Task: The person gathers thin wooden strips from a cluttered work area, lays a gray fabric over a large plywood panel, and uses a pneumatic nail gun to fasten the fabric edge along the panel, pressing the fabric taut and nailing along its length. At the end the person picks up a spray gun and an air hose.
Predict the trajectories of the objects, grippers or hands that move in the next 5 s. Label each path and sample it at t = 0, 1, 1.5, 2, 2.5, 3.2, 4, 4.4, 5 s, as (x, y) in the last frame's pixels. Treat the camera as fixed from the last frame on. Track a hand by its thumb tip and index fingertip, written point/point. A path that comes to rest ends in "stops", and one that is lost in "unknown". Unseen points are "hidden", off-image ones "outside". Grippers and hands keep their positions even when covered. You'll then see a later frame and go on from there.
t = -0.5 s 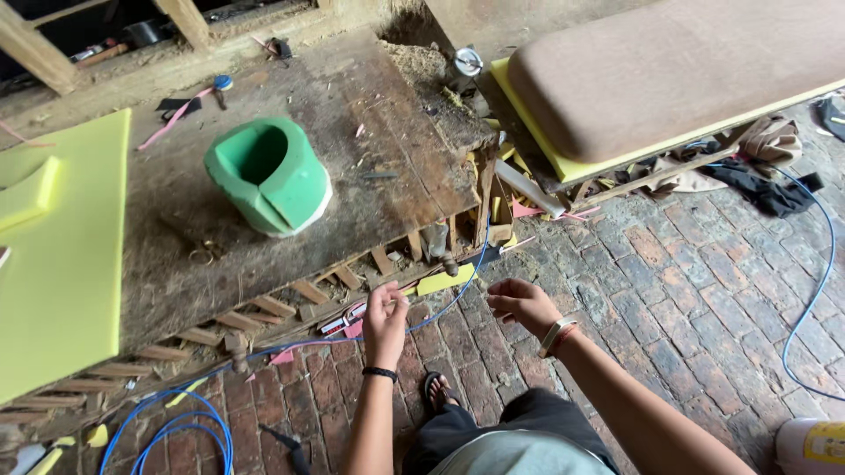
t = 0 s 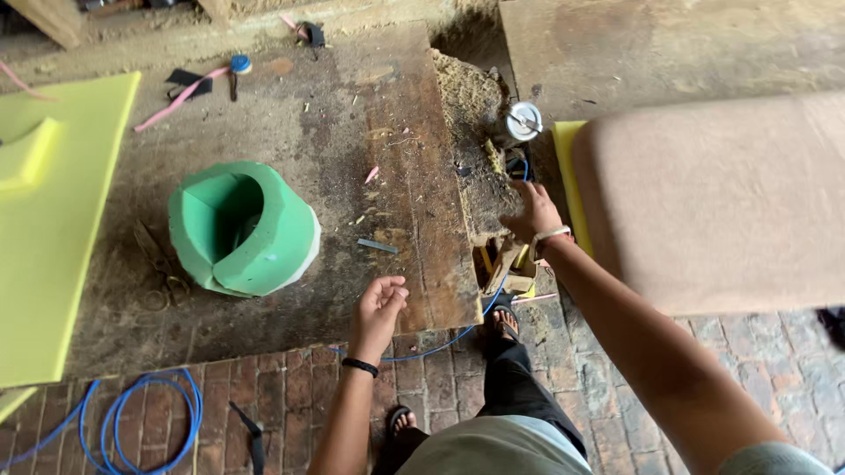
metal spray gun with cup: (518, 131) (504, 168) outside outside outside outside outside outside outside
long blue air hose: (442, 346) (493, 335) outside outside outside outside outside outside outside
left hand: (403, 291)/(403, 282) (480, 325)/(464, 310) outside outside outside outside outside outside outside
right hand: (501, 221)/(514, 183) (508, 184)/(500, 127) outside outside outside outside outside outside outside

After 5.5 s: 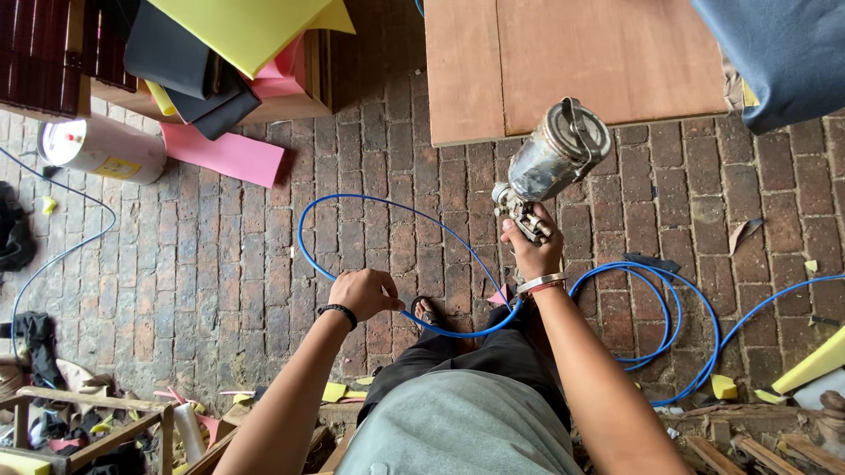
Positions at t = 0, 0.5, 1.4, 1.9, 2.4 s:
metal spray gun with cup: (543, 169) (641, 181) (774, 189) (568, 164) (729, 169)
long blue air hose: (425, 326) (462, 318) (528, 312) (468, 338) (520, 318)
left hand: (402, 309)/(388, 297) (443, 302)/(429, 292) (502, 295)/(491, 283) (440, 324)/(428, 310) (491, 304)/(482, 294)
right hand: (508, 220)/(513, 209) (587, 222)/(599, 212) (694, 219)/(712, 211) (538, 218)/(541, 205) (665, 210)/(680, 200)

